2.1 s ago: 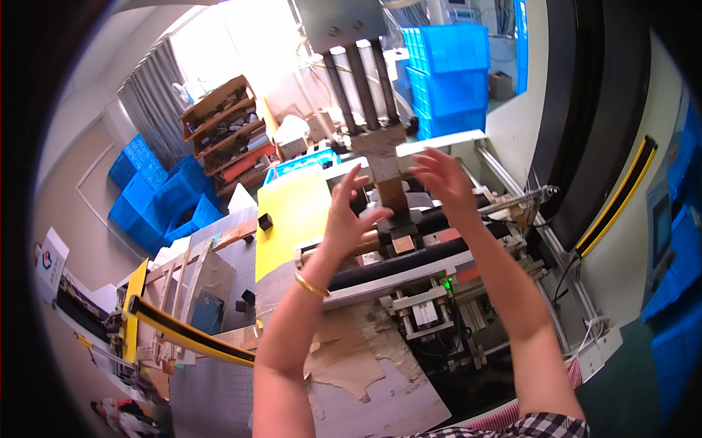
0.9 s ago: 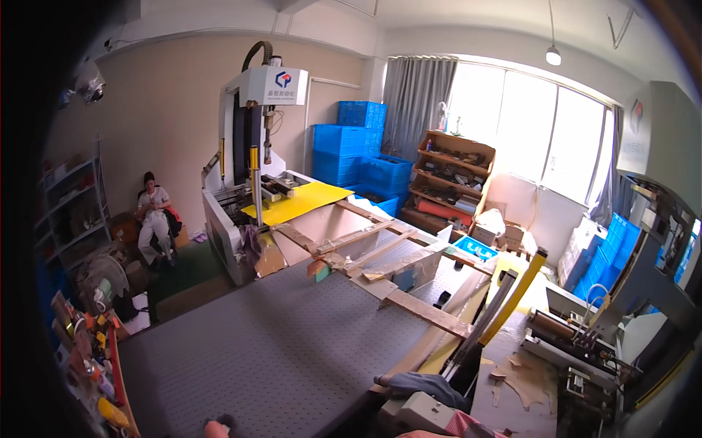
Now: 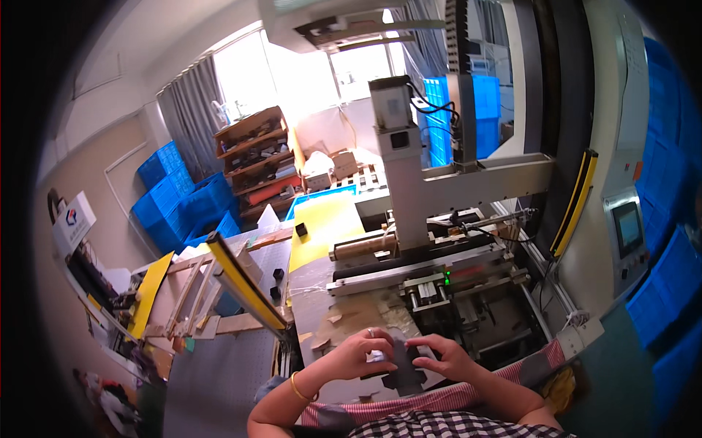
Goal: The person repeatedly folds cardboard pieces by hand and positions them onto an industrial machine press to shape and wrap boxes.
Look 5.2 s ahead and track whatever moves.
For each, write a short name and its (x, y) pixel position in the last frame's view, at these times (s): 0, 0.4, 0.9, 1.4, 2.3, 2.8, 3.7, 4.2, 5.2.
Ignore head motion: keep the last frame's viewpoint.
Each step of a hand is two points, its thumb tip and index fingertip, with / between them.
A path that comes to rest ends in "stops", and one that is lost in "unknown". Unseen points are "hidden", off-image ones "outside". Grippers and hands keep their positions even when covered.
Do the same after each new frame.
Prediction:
black cardboard box blank: (404, 367) (416, 300) (410, 221) hidden hidden hidden hidden hidden hidden
black cardboard box blank: hidden hidden hidden outside outside (318, 435) (417, 260) (412, 220) hidden
left hand: (391, 367)/(391, 356) (403, 318)/(402, 294) (403, 216)/(395, 185) (306, 353)/(304, 346) outside (342, 407)/(342, 398) (402, 283)/(399, 258) (407, 222)/(393, 189) outside
right hand: (413, 364)/(408, 343) (423, 309)/(422, 280) (414, 210)/(414, 189) (374, 413)/(367, 412) outside (369, 406)/(359, 389) (421, 276)/(419, 250) (428, 196)/(429, 181) outside

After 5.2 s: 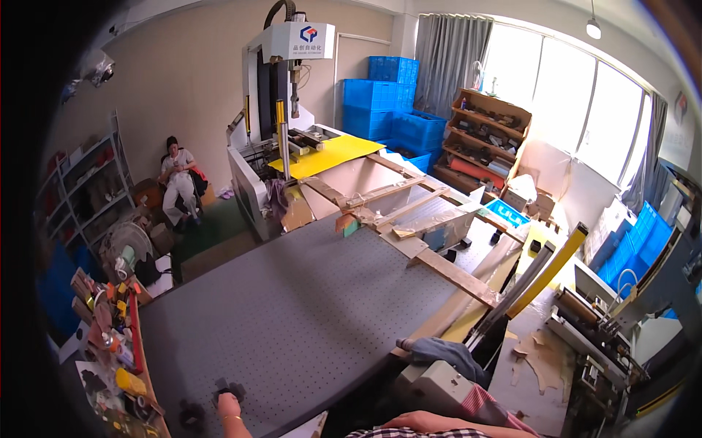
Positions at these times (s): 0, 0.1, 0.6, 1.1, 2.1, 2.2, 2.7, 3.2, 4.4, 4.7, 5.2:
black cardboard box blank: (229, 392) (226, 392) (259, 373) (537, 399) (614, 321) (614, 321) hidden hidden hidden hidden hidden
black cardboard box blank: (192, 416) (192, 416) (192, 416) (192, 416) (192, 416) (192, 416) (192, 416) (241, 396) (612, 378) (619, 348) (619, 322)
left hand: (233, 396)/(230, 395) (245, 388)/(244, 389) (257, 376)/(257, 381) (539, 398)/(539, 390) (616, 318)/(627, 288) (597, 334)/(609, 312) (255, 379)/(250, 379) (240, 396)/(238, 396) (573, 390)/(579, 381) (596, 351)/(606, 336) (617, 316)/(626, 288)
right hand: (396, 435)/(383, 426) (395, 437)/(382, 428) outside (535, 407)/(538, 391) (637, 325)/(639, 317) (602, 356)/(600, 352) (438, 432)/(430, 431) (387, 428)/(379, 421) (582, 392)/(593, 374) (606, 358)/(616, 341) (638, 319)/(641, 311)

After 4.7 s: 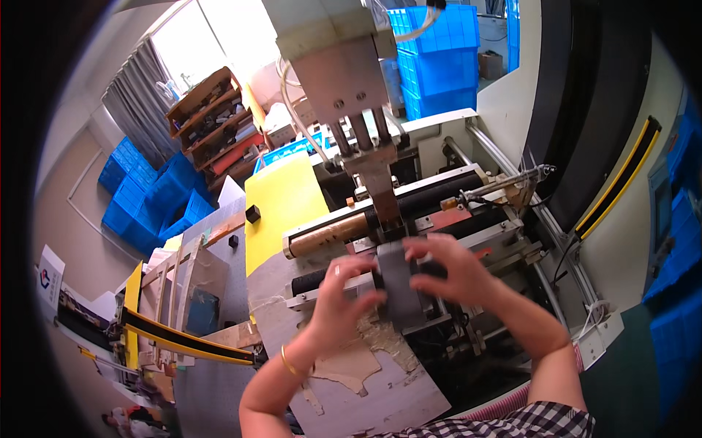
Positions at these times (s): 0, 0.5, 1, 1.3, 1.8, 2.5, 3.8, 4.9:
black cardboard box blank: (399, 285) (390, 206) hidden hidden hidden hidden hidden hidden
black cardboard box blank: outside outside outside outside outside outside (380, 213) hidden
left hand: (382, 294)/(375, 263) (376, 203)/(345, 157) (257, 434)/(259, 433) outside outside outside/(385, 427) (361, 334)/(349, 308) outside
right hand: (415, 282)/(408, 241) (419, 167)/(418, 144) outside outside outside (414, 425)/(403, 399) (396, 363)/(388, 359) outside

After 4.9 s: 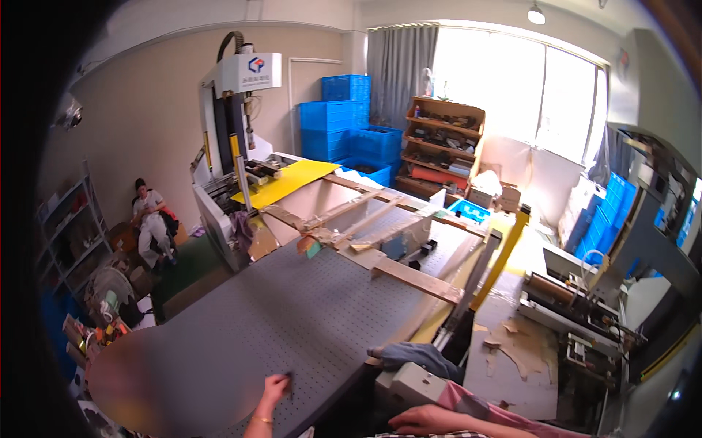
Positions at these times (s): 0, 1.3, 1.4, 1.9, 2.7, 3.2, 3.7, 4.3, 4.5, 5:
black cardboard box blank: (286, 384) (590, 325) (590, 308) (600, 291) hidden hidden hidden hidden hidden hidden
black cardboard box blank: hidden hidden hidden hidden (223, 424) (330, 377) (541, 400) (575, 349) (585, 313) (599, 289)
left hand: (286, 384)/(288, 384) (575, 328)/(584, 310) (582, 306)/(585, 288) (583, 311)/(591, 281) (223, 435)/(216, 429) (331, 380)/(331, 380) (549, 396)/(552, 389) (568, 352)/(579, 336) (582, 311)/(587, 293) (592, 299)/(599, 270)
right hand: (402, 429)/(391, 421) (589, 333)/(596, 313) (593, 311)/(595, 297) (615, 309)/(612, 307) (385, 434)/(375, 430) (422, 428)/(413, 419) (547, 403)/(546, 388) (582, 352)/(593, 331) (593, 316)/(597, 301) (621, 296)/(616, 293)

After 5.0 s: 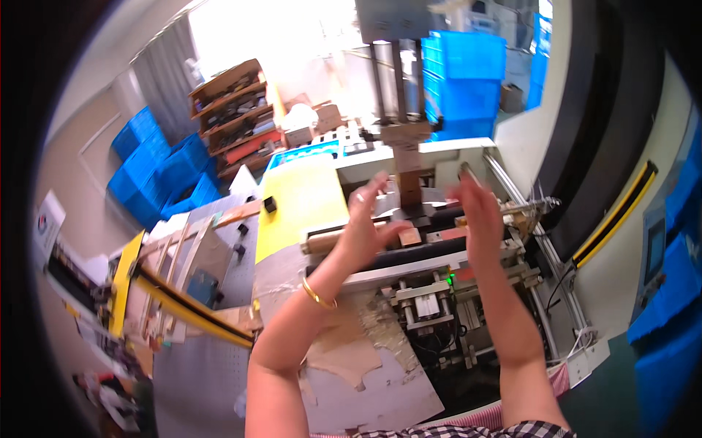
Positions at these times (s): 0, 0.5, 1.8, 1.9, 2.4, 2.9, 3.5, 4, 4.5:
black cardboard box blank: outside outside outside outside (422, 352) (427, 202) hidden hidden hidden
left hand: (408, 233)/(391, 185) outside outside outside/(371, 437) (405, 362)/(407, 339) (402, 202)/(395, 165) (269, 385)/(266, 378) outside outside
right hand: (459, 205)/(451, 202) outside outside/(372, 428) outside/(390, 423) (427, 354)/(427, 319) (423, 196)/(423, 161) (364, 437)/(354, 431) outside outside

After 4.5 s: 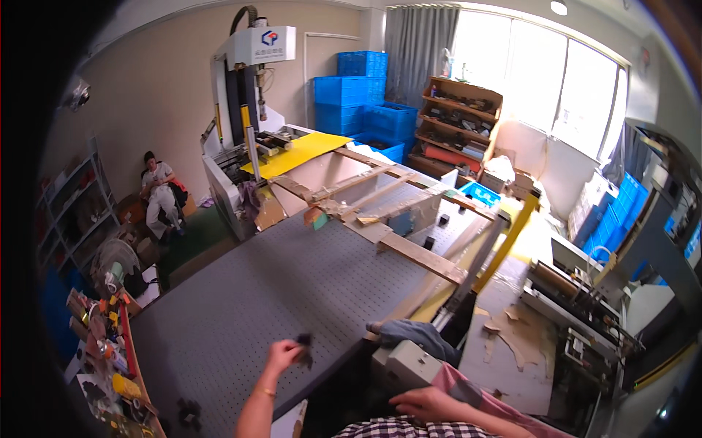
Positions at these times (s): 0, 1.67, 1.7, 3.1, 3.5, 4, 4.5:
black cardboard box blank: (303, 350) (603, 291) (603, 293) hidden hidden hidden hidden
black cardboard box blank: (189, 413) hidden hidden (285, 351) (563, 396) (620, 363) (617, 292)
left hand: (303, 350)/(303, 352) (600, 288)/(610, 258) (600, 291)/(609, 258) (288, 348)/(288, 352) (504, 388)/(505, 379) (554, 378)/(561, 368) (591, 292)/(598, 271)
right hand: (403, 408)/(397, 399) (618, 286)/(622, 272) (626, 287)/(628, 276) (421, 369)/(430, 350) (510, 393)/(517, 371) (567, 380)/(576, 360) (602, 298)/(604, 287)

